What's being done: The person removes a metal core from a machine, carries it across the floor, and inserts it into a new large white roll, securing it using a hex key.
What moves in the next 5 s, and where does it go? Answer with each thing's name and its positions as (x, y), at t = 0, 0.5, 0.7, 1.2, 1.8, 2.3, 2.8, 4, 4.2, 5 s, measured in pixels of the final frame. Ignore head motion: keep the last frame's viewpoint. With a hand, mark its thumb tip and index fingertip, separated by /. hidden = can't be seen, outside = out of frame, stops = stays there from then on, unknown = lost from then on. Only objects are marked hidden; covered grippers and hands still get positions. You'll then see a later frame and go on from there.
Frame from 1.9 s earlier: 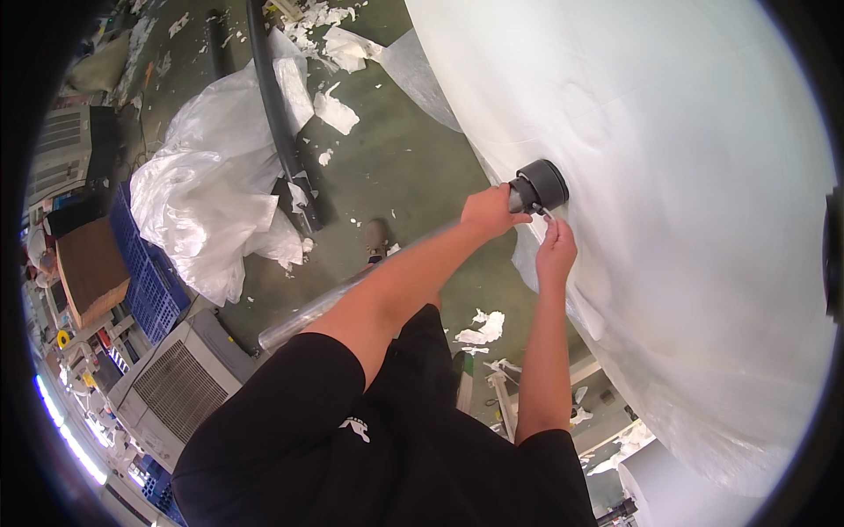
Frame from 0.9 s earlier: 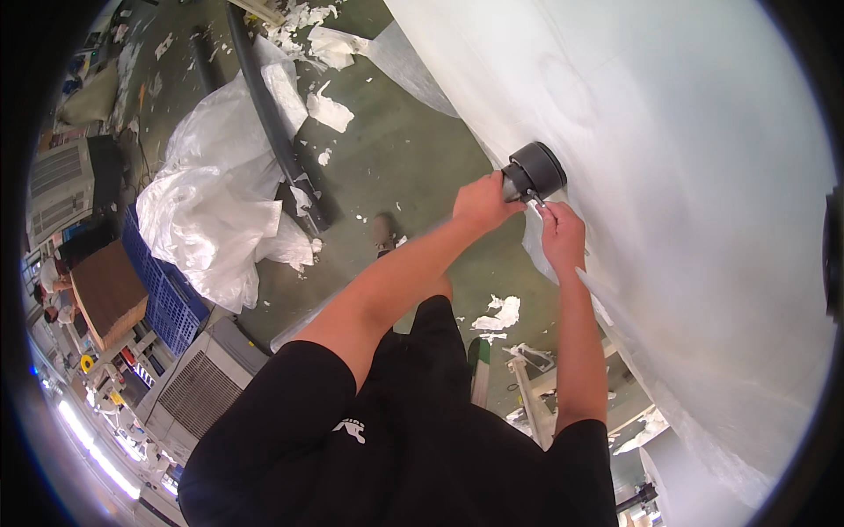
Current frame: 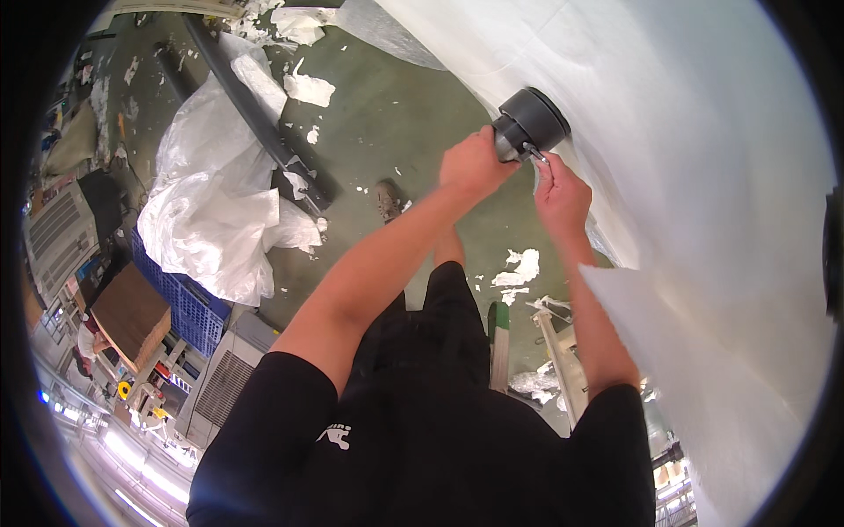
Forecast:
hex key with yellow band: (537, 154) (542, 154) (538, 154) (538, 149) (530, 169) (595, 191) (525, 304) (283, 348) (275, 357) (269, 406)
white lifting sling with green loop: (498, 347) (498, 347) (498, 347) (498, 347) (498, 347) (498, 347) (499, 356) (235, 384) (225, 387) (281, 432)
left hand: (515, 165)/(490, 143) (516, 169)/(490, 148) (516, 168)/(491, 149) (516, 166)/(491, 146) (437, 222)/(424, 197) (339, 297)/(316, 274) (350, 360)/(338, 351) (318, 359)/(287, 348) (319, 360)/(296, 352) (289, 334)/(293, 329)
right hand: (542, 160)/(543, 152) (547, 163)/(545, 158) (542, 163)/(544, 155) (540, 161)/(539, 176) (529, 180)/(522, 192) (574, 201)/(574, 213) (515, 330)/(528, 322) (304, 371)/(296, 345) (295, 378)/(286, 354) (274, 398)/(274, 393)

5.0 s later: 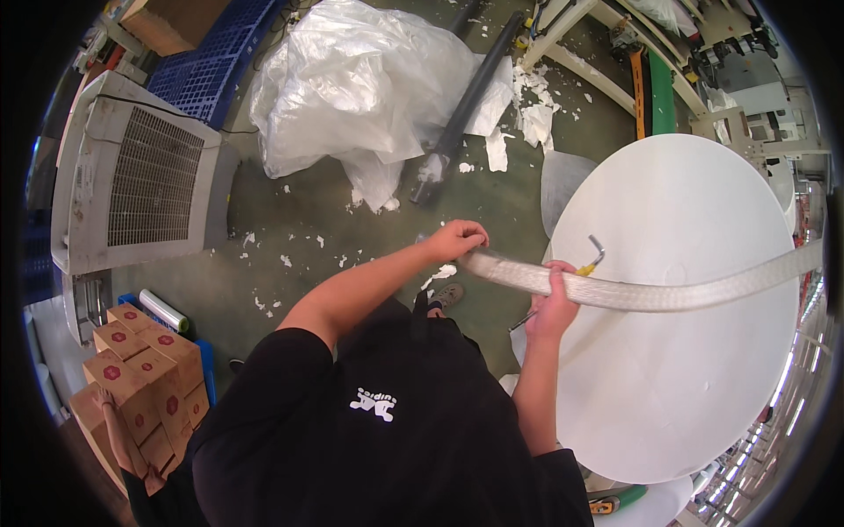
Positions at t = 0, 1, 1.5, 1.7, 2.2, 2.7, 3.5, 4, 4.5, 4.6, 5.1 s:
hex key with yellow band: (587, 269) (531, 305) (423, 449) (410, 458) outside outside hidden hidden hidden hidden hidden
white lifting sling with green loop: (580, 289) (587, 244) (676, 365) (608, 358) (534, 277) (813, 225) stops
clear plastic wrapping sheet: (524, 345) (524, 345) (524, 345) (524, 345) (524, 345) (524, 345) (524, 345) (524, 345) (532, 379) (535, 378) (528, 401)
left hand: (480, 243)/(486, 245) (520, 248)/(514, 248) (509, 241)/(510, 246) (498, 219)/(502, 225) (495, 180)/(488, 154) (395, 303)/(406, 301) (401, 292)/(402, 285) (378, 343)/(377, 330) (352, 359)/(344, 345) (364, 360)/(359, 347) (393, 332)/(394, 322)
right hand: (558, 267)/(558, 265) (519, 330)/(529, 303) (425, 448)/(425, 447) (406, 458)/(408, 457) outside outside (428, 423)/(427, 420) (494, 367)/(491, 364) (526, 342)/(521, 338) (517, 343)/(511, 342) (452, 422)/(447, 421)

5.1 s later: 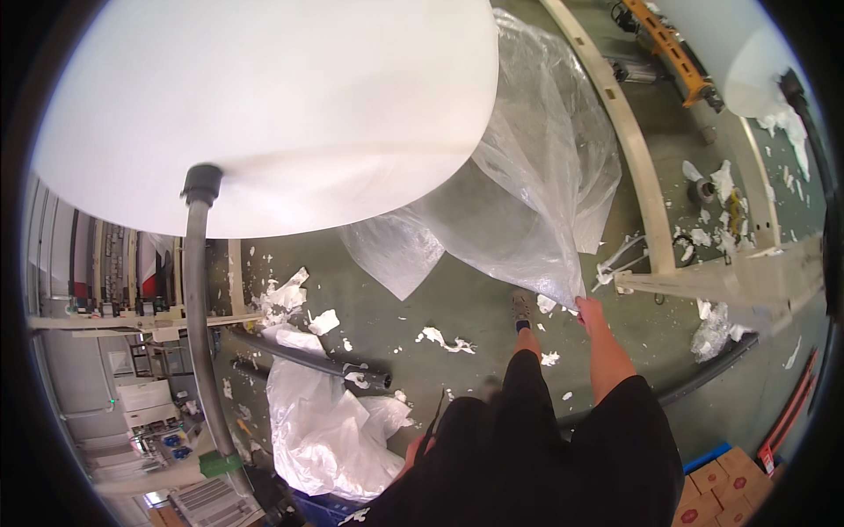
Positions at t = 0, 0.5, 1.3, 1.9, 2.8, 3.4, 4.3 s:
clear plastic wrapping sheet: (514, 198) (496, 246) (570, 329) (487, 321) (450, 336) (289, 444) (306, 440)
left hand: (435, 443)/(435, 437) (432, 459)/(432, 455) (528, 394)/(534, 388) (606, 497)/(629, 486) (526, 453)/(517, 444) outside (287, 508)/(274, 505)
right hand: (576, 297)/(576, 303) (554, 402)/(556, 406) unknown

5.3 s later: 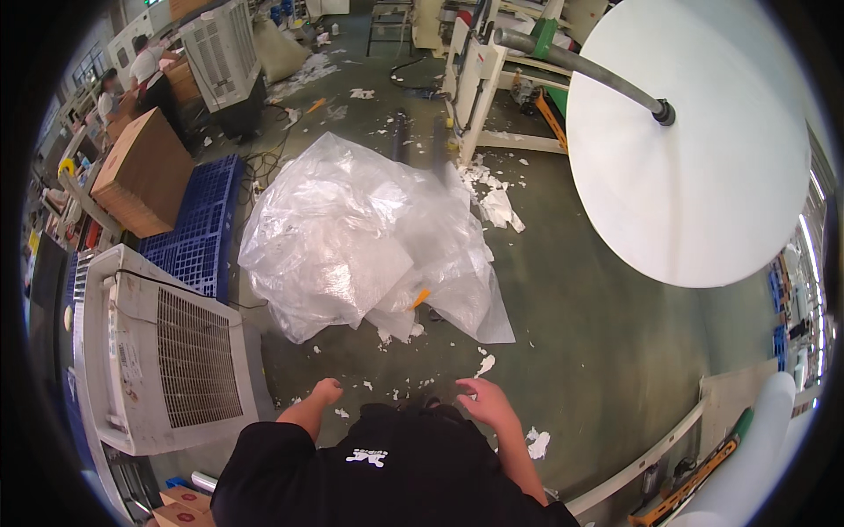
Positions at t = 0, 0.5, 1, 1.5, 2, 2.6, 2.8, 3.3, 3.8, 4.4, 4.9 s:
left hand: (341, 392)/(340, 386) (380, 360)/(382, 355) (362, 317)/(362, 315) (342, 330)/(340, 328) (329, 332)/(328, 329) (344, 321)/(342, 321) (347, 338)/(344, 342) (386, 295)/(384, 297) (451, 270)/(447, 271) (466, 271)/(460, 271) (472, 209)/(467, 210)
right hand: (461, 396)/(461, 381) (477, 330)/(473, 318) (441, 271)/(437, 261) (407, 233)/(403, 225) (392, 229)/(389, 222) (391, 229)/(387, 224) (407, 234)/(403, 228) (460, 229)/(456, 223) (560, 217)/(556, 212) (568, 199)/(564, 195) (547, 92)/(543, 86)

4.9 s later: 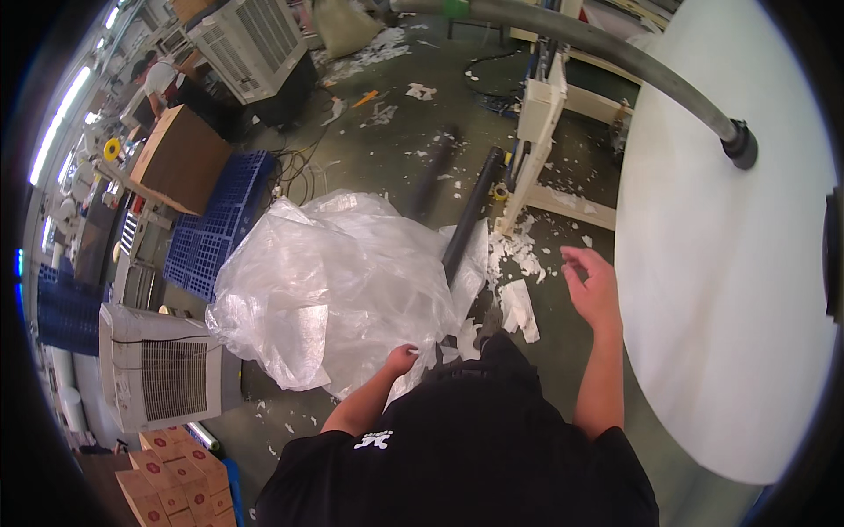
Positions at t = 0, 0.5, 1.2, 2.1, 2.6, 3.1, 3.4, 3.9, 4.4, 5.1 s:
white lifting sling with green loop: (291, 163) (291, 163) outside outside outside outside outside outside outside outside
left hand: (417, 356)/(417, 349) (427, 341)/(421, 343) (405, 211)/(404, 211) (374, 143)/(376, 145) (365, 107)/(367, 109) (364, 105)/(368, 108) (381, 84)/(386, 86) (376, 80)/(377, 83) (378, 86)/(381, 88) (372, 71)/(373, 74)
right hand: (569, 270)/(567, 253) (555, 115)/(546, 99) outside outside outside outside outside outside outside (437, 52)/(441, 57)

